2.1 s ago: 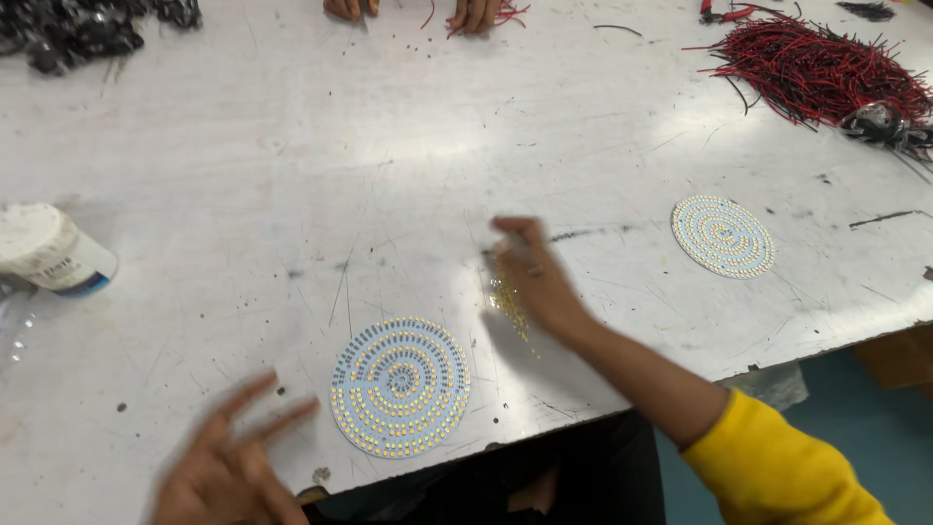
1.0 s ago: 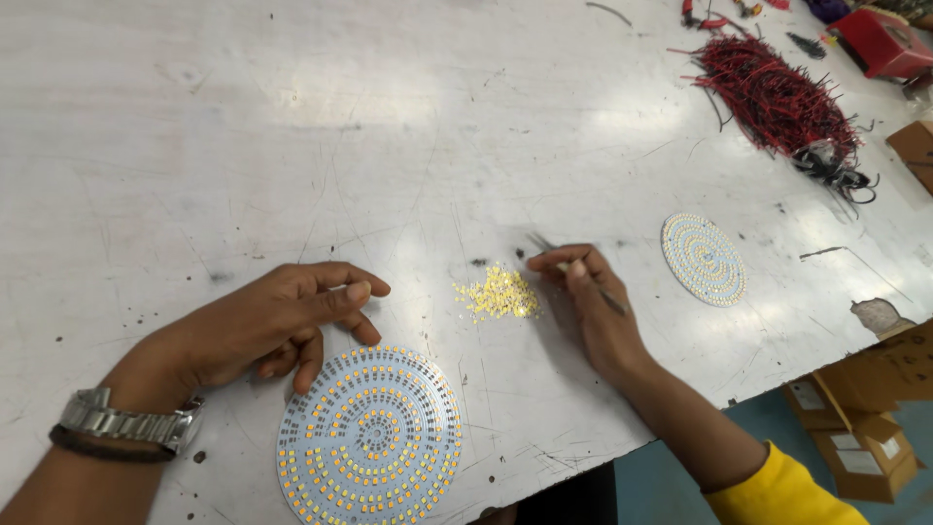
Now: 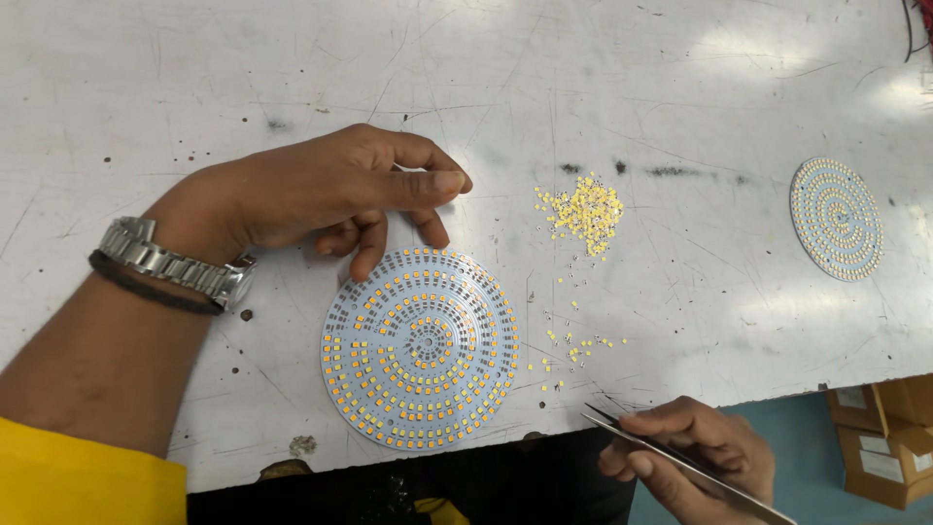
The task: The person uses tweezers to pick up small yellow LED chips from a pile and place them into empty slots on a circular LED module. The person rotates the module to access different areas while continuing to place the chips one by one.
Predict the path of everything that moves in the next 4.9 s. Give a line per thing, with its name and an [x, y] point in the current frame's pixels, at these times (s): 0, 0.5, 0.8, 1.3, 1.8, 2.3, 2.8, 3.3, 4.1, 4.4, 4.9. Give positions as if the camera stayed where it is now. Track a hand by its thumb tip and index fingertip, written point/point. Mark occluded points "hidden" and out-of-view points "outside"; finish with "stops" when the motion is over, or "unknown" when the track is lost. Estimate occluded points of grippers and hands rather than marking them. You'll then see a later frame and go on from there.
metal tweezers: [688, 465] [642, 464] [670, 462] [657, 405] [672, 415] [674, 412] [643, 423] [636, 422] [684, 396] [679, 402] [580, 435]
left hand: [452, 181]/[456, 200] [450, 186]/[455, 206] [486, 169]/[477, 189] [499, 165]/[492, 183] [499, 172]/[494, 184] [495, 171]/[495, 181] [503, 160]/[496, 179] [498, 162]/[491, 178] [510, 155]/[504, 172] [510, 166]/[498, 181] [519, 196]/[510, 210]
right hand: [636, 449]/[632, 425] [610, 467]/[608, 435] [632, 457]/[631, 431] [608, 397]/[620, 373] [616, 406]/[623, 386] [619, 401]/[626, 381] [582, 404]/[598, 389] [577, 409]/[587, 388] [631, 375]/[641, 362] [623, 383]/[631, 368] [523, 420]/[536, 397]

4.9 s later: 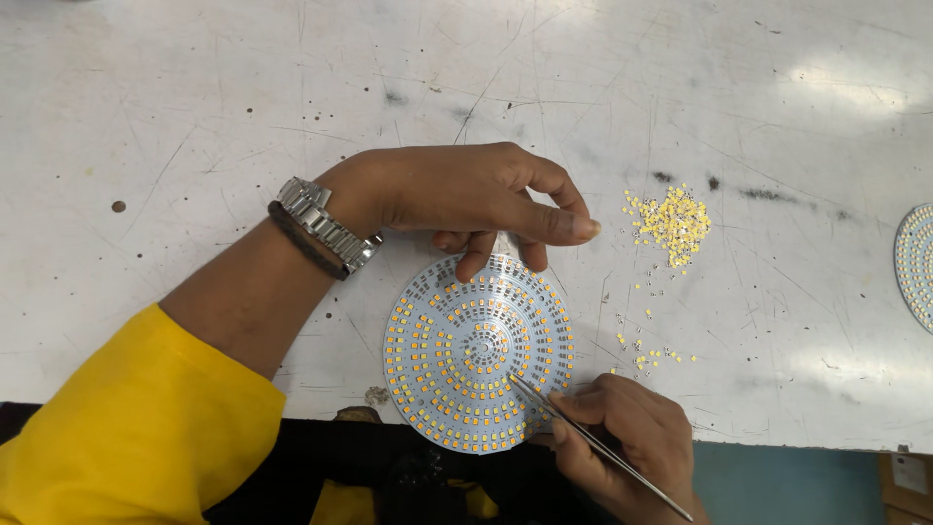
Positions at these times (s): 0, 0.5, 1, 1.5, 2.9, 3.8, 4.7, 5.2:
metal tweezers: [601, 446] [594, 455] [703, 423] [696, 422] [707, 437] [714, 425] [606, 467] [587, 478]
left hand: [587, 236]/[571, 237] [581, 239]/[570, 238] [599, 231]/[580, 234] [603, 230]/[582, 231] [612, 246]/[597, 242] [606, 244]/[593, 234] stops
right hand: [551, 423]/[566, 405] [547, 427]/[564, 414] [664, 389]/[673, 377] [652, 390]/[665, 377] [659, 406]/[664, 392] [672, 397]/[680, 381] [581, 443]/[598, 432] [565, 451]/[577, 440]

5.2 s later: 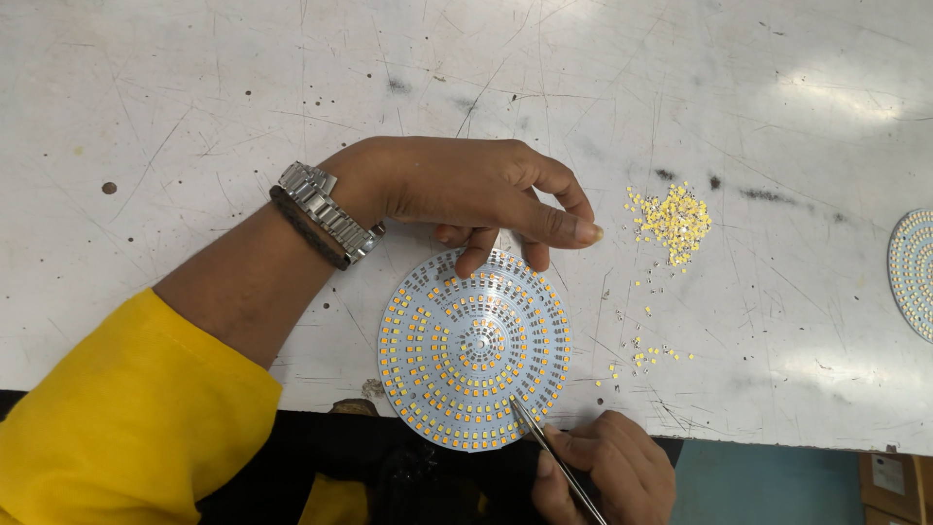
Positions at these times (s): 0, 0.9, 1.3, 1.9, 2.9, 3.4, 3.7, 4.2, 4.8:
metal tweezers: [566, 470] [673, 474] [606, 483] [599, 474] [687, 463] [686, 457] [646, 460] [616, 455] [705, 455]
right hand: [545, 443]/[557, 432] [632, 441]/[648, 425] [576, 460]/[592, 446] [568, 452]/[588, 440] [643, 427]/[659, 417] [641, 423]/[655, 413] [597, 435]/[609, 416] [562, 434]/[579, 414] [657, 427]/[674, 415]

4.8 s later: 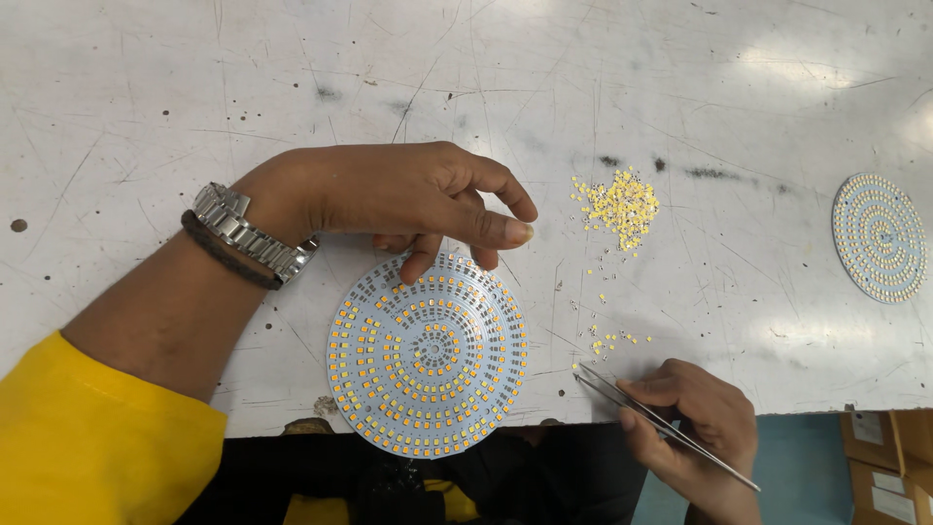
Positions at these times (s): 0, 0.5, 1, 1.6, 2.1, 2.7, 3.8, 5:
metal tweezers: [666, 427] [661, 426] [594, 463] [626, 463] [682, 425] [660, 430] [610, 454] [675, 422]
right hand: [619, 406]/[635, 392] [614, 409]/[630, 393] [551, 442]/[571, 427] [569, 431]/[585, 413] [638, 389]/[648, 381] [616, 402]/[632, 392] [551, 436]/[568, 417] [632, 389]/[644, 380]

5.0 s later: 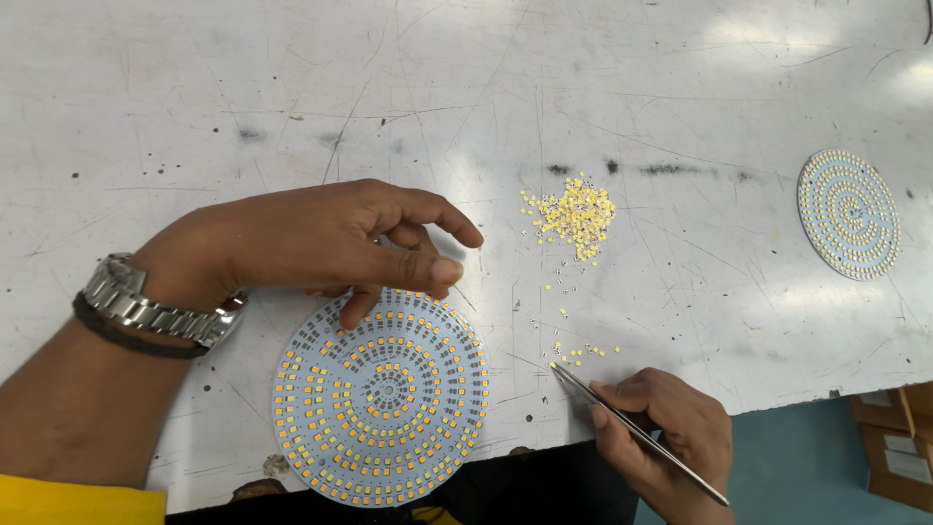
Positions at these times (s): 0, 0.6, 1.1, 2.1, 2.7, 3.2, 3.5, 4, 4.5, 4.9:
metal tweezers: [640, 435] [579, 462] [669, 430] [655, 426] [582, 448] [667, 399] [644, 403] [646, 398] [625, 411] [526, 449]
partly filled circular LED module: [383, 394] [383, 393] [381, 394] [381, 394] [382, 386] [378, 393] [377, 391] [377, 391] [372, 388] [356, 404]
left hand: [453, 275]/[466, 250] [456, 274]/[475, 246] [453, 274]/[473, 246] [453, 272]/[467, 250] [453, 272]/[470, 246] [446, 268]/[471, 244] [446, 270]/[470, 246] [445, 271]/[465, 246] [452, 275]/[464, 248] [456, 300]/[479, 275]
right hand: [595, 404]/[607, 393] [524, 455]/[533, 429] [619, 401]/[628, 389] [609, 409]/[617, 389] [528, 445]/[536, 418] [619, 370]/[625, 362] [597, 388]/[610, 371] [600, 381]/[611, 367] [582, 397]/[587, 382] [477, 444]/[486, 418]

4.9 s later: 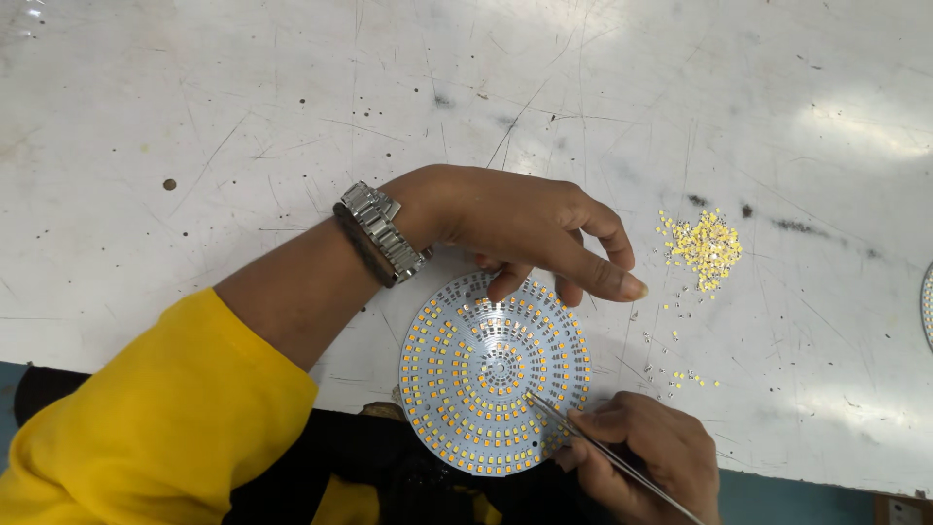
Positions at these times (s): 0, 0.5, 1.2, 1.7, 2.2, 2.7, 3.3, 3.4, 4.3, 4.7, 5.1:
metal tweezers: [618, 461] [630, 467] [730, 426] [627, 465] [615, 476] [760, 466] [753, 466] [749, 475] [595, 501] [708, 504] [743, 489]
partly filled circular LED module: [496, 370] [494, 378] [488, 369] [480, 389] [480, 393] [481, 394] [481, 394] [481, 394] [484, 391] [478, 403] [478, 403]
left hand: [634, 301]/[613, 286] [617, 298]/[599, 271] [614, 291]/[593, 270] [633, 323]/[609, 313] [633, 329]/[611, 312] [615, 322]/[601, 299] [615, 325]/[597, 297] [619, 325]/[602, 300] [637, 325]/[611, 304] [616, 331]/[603, 302] [623, 331]/[603, 301]
right hand: [568, 443]/[580, 421] [584, 447]/[598, 428] [695, 392]/[702, 380] [574, 445]/[585, 424] [568, 460]/[585, 440] [715, 431]/[726, 423] [705, 435]/[715, 427] [694, 439]/[705, 427] [571, 483]/[590, 471] [668, 459]/[675, 453] [707, 443]/[718, 437]

